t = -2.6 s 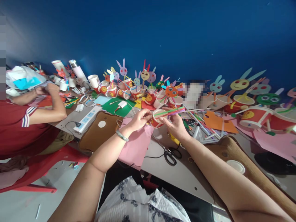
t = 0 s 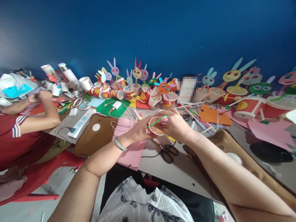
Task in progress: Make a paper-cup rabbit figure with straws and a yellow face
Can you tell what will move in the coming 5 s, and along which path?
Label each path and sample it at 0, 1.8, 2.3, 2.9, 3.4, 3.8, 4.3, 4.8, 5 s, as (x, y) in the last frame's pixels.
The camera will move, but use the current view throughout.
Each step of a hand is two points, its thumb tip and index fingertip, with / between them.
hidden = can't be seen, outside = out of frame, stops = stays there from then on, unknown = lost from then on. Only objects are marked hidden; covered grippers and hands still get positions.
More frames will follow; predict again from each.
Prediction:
red paper cup: (157, 127) (158, 128) (149, 117) (147, 116) (144, 115) (146, 117) (144, 121) (146, 126) (146, 128)
bunch of colored straws: (160, 121) (158, 124) (146, 111) (143, 111) (142, 109) (144, 112) (144, 114) (146, 119) (145, 120)
left hand: (160, 137)/(161, 119) (162, 138)/(162, 124) (153, 123)/(150, 110) (151, 121)/(148, 107) (149, 117)/(143, 106) (152, 123)/(147, 112) (146, 110)/(146, 113) (145, 115)/(144, 114) (146, 117)/(143, 117)
right hand: (153, 123)/(153, 122) (154, 128)/(155, 129) (158, 112)/(157, 113) (155, 115)/(158, 116) (158, 112)/(162, 113) (153, 118)/(155, 117) (153, 120)/(155, 121) (159, 121)/(153, 120) (157, 121)/(153, 122)

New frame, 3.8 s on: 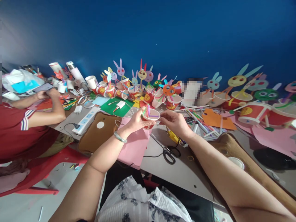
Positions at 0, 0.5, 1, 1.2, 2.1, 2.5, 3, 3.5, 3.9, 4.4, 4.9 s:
red paper cup: (150, 118) (149, 121) (150, 126) (150, 128) (150, 127) (149, 128) (150, 129) (152, 130) (155, 129) stops
bunch of colored straws: (148, 112) (148, 115) (149, 119) (149, 121) (148, 119) (156, 117) (157, 119) stops
left hand: (156, 123)/(151, 112) (151, 111)/(150, 114) (150, 115)/(148, 114) (150, 117)/(148, 117) (151, 116)/(148, 115) (154, 119)/(151, 118) (156, 121)/(154, 120) (153, 124)/(153, 120) (153, 132)/(156, 122) (153, 126)/(155, 123) (149, 123)/(152, 116)
right hand: (157, 118)/(159, 118) (157, 121)/(159, 122) (163, 122)/(157, 121) (161, 122)/(156, 123) (157, 121)/(155, 120) (157, 125)/(157, 128) (158, 121)/(157, 118) (155, 117)/(161, 120) (155, 119)/(161, 121) (155, 119)/(159, 121) (156, 119)/(162, 122)

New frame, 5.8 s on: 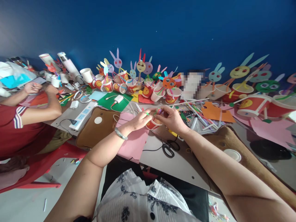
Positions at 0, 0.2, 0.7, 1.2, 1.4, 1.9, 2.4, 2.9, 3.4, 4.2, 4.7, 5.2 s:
red paper cup: (153, 123) (152, 122) (151, 119) (151, 119) (151, 119) (151, 119) (151, 120) (149, 119) (148, 120) (149, 122) stops
left hand: (153, 115)/(160, 113) (152, 115)/(154, 118) (153, 112)/(153, 113) (151, 111)/(149, 113) (152, 112)/(150, 113) (155, 113)/(155, 109) (155, 111)/(157, 109) (151, 108)/(150, 108) (150, 108)/(150, 108) (154, 112)/(154, 111) stops
right hand: (154, 115)/(158, 114) (152, 116)/(160, 112) (162, 116)/(161, 116) (162, 118)/(158, 117) (164, 119)/(157, 119) (165, 119)/(159, 118) (165, 119)/(159, 119) (164, 120)/(159, 119) (161, 120)/(159, 120) (156, 115)/(155, 115) (154, 115)/(155, 116) (153, 115)/(154, 115)

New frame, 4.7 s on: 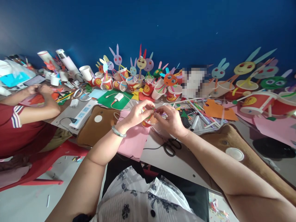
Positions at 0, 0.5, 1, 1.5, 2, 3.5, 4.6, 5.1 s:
bunch of colored straws: (152, 113) (152, 114) (152, 115) (152, 115) (152, 114) (148, 109) stops
white charging cable: (115, 115) (115, 115) (115, 115) (115, 115) (115, 115) (136, 108) outside outside
left hand: (155, 110)/(154, 109) (154, 110)/(154, 110) (152, 111)/(153, 110) (154, 110)/(153, 111) (151, 108)/(150, 109) (130, 115)/(134, 112) unknown
right hand: (155, 113)/(156, 114) (154, 113)/(155, 113) (154, 113)/(156, 115) (155, 112)/(156, 115) (156, 112)/(153, 111) (158, 118)/(151, 112) stops

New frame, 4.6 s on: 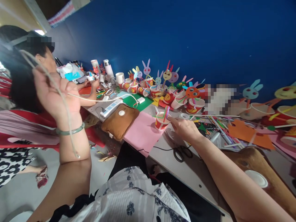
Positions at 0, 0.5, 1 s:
white charging cable: (65, 94) (57, 114) (49, 133)

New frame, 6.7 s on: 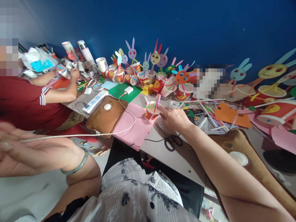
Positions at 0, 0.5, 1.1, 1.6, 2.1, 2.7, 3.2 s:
right hand: (162, 113)/(157, 106) (163, 112)/(157, 108) (167, 110)/(163, 107) (167, 110)/(162, 106) (166, 109)/(161, 106) (165, 110)/(160, 107) (168, 113)/(160, 109)

